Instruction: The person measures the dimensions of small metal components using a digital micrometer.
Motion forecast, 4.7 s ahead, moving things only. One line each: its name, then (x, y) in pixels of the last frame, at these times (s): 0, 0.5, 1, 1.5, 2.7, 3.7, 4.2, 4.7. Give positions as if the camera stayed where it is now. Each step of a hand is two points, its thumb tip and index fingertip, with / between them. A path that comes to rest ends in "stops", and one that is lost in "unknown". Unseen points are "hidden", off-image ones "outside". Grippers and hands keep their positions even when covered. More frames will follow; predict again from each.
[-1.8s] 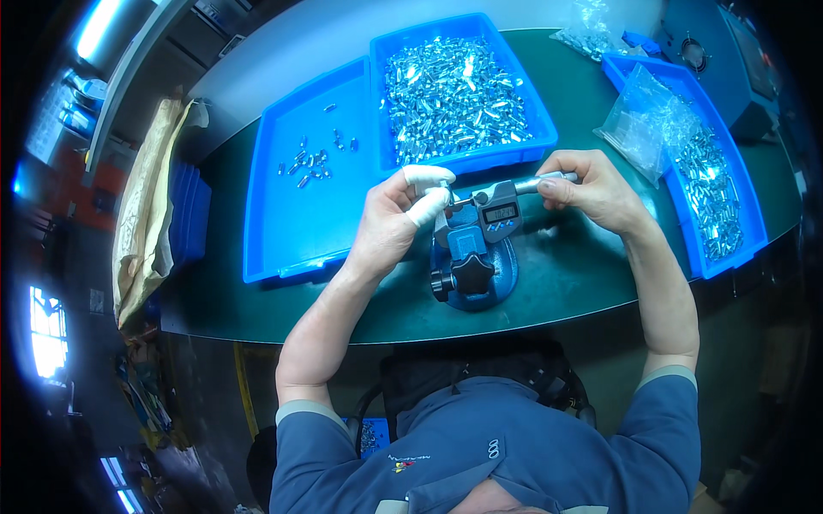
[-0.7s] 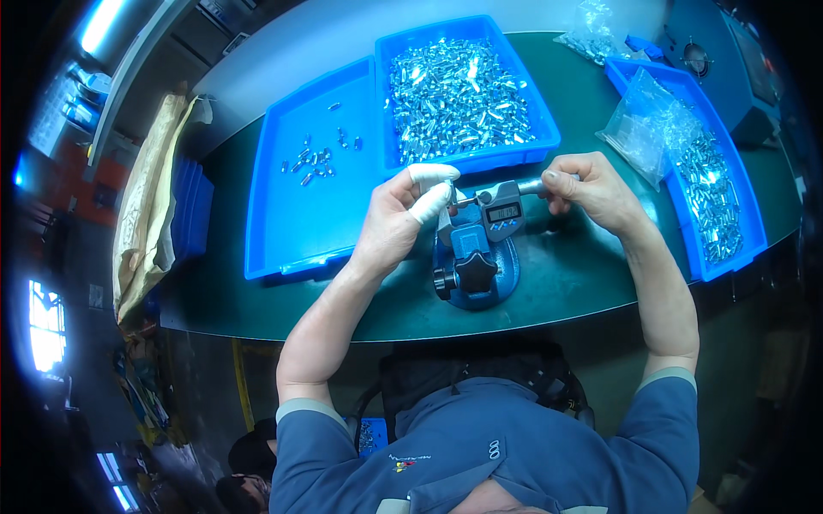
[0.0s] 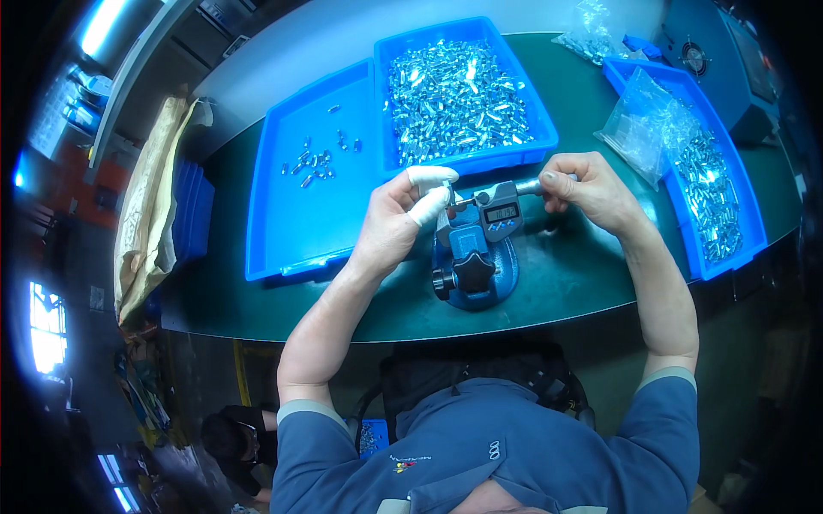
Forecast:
left hand: (447, 190)/(452, 175) (445, 192)/(450, 176) (324, 144)/(323, 134) (361, 154)/(358, 139) (444, 192)/(449, 178) stops

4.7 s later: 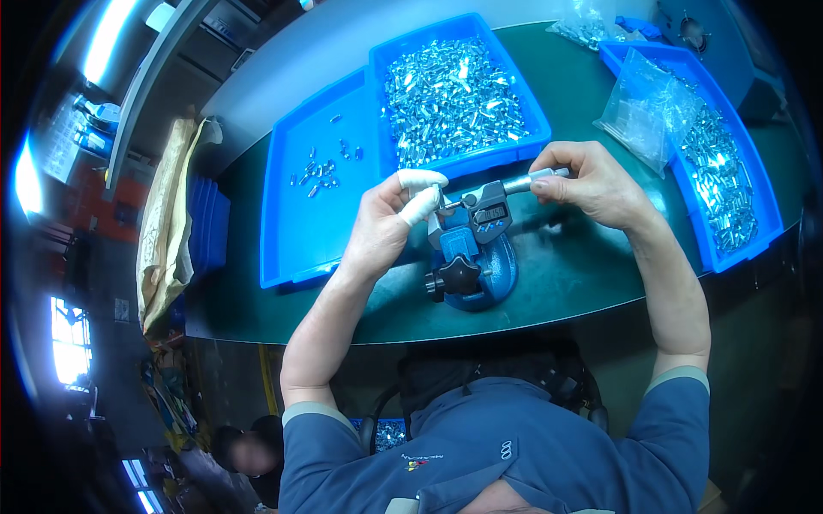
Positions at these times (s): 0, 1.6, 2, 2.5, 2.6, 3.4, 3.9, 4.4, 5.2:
small shiny metal component: hidden hidden hidden (430, 135) (423, 160) (428, 197) (435, 196) stops
left hand: (437, 193)/(443, 184) (385, 176)/(386, 163) (425, 132)/(419, 117) (424, 147)/(419, 133) (418, 168)/(416, 153) (419, 194)/(422, 177) (429, 200)/(436, 179) unknown

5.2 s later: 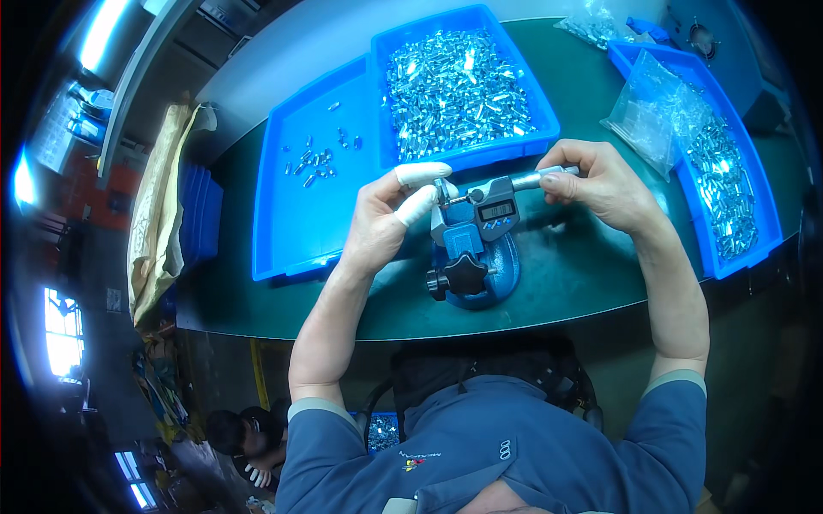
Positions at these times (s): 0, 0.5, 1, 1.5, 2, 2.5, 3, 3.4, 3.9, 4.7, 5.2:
small shiny metal component: hidden hidden hidden hidden hidden (414, 129) (438, 189) (438, 189) (439, 188) (438, 186) hidden
left hand: (437, 192)/(443, 170) (433, 185)/(440, 165) (439, 189)/(444, 172) (339, 150)/(332, 133) (400, 129)/(395, 120) (413, 141)/(409, 122) (433, 189)/(437, 173) (434, 190)/(437, 173) (435, 189)/(439, 174) (431, 184)/(441, 169) (412, 170)/(415, 155)

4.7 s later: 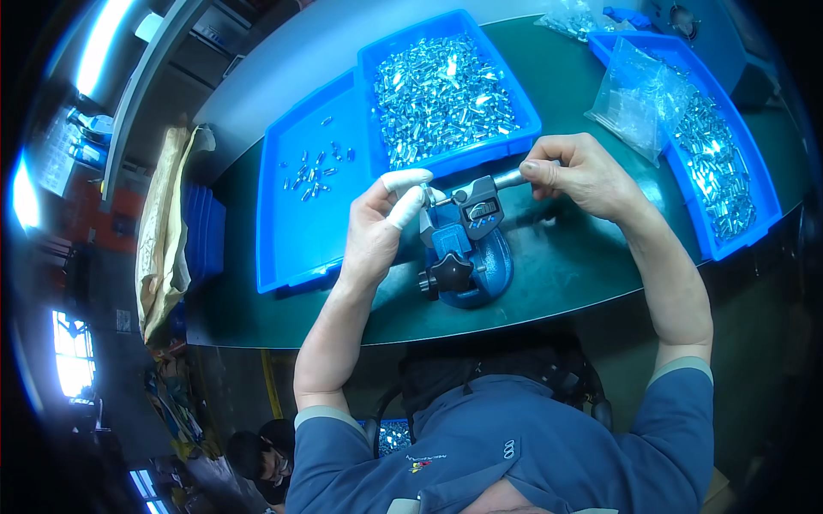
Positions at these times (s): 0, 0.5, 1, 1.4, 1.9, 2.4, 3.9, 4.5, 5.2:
left hand: (418, 189)/(427, 175) (400, 177)/(402, 163) (383, 130)/(379, 112) (391, 134)/(384, 122) (416, 193)/(423, 181) (418, 190)/(421, 179) (419, 189)/(423, 175) (423, 189)/(428, 173) (425, 193)/(430, 176)

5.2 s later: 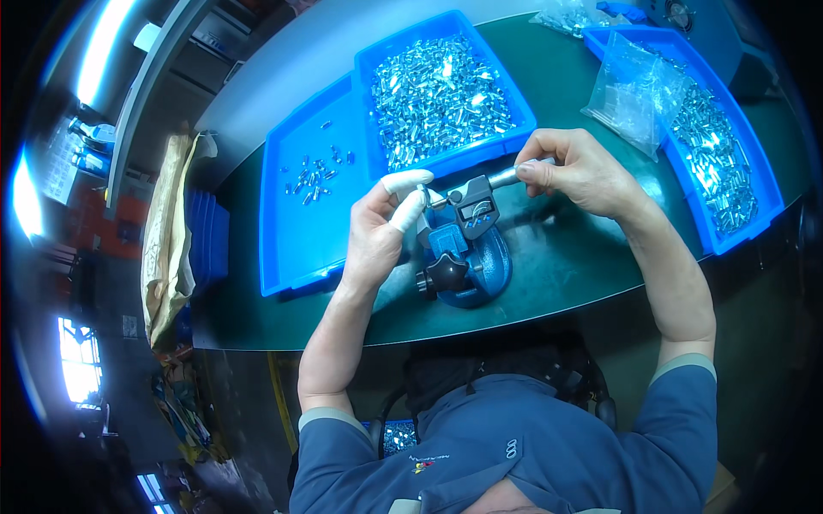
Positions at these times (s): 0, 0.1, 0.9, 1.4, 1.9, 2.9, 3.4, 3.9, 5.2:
left hand: (422, 195)/(427, 177) (421, 194)/(426, 175) (425, 191)/(427, 171) (425, 194)/(429, 173) (422, 191)/(429, 173) (424, 190)/(431, 176) (323, 152)/(311, 138) (395, 138)/(395, 126) (420, 192)/(423, 182)

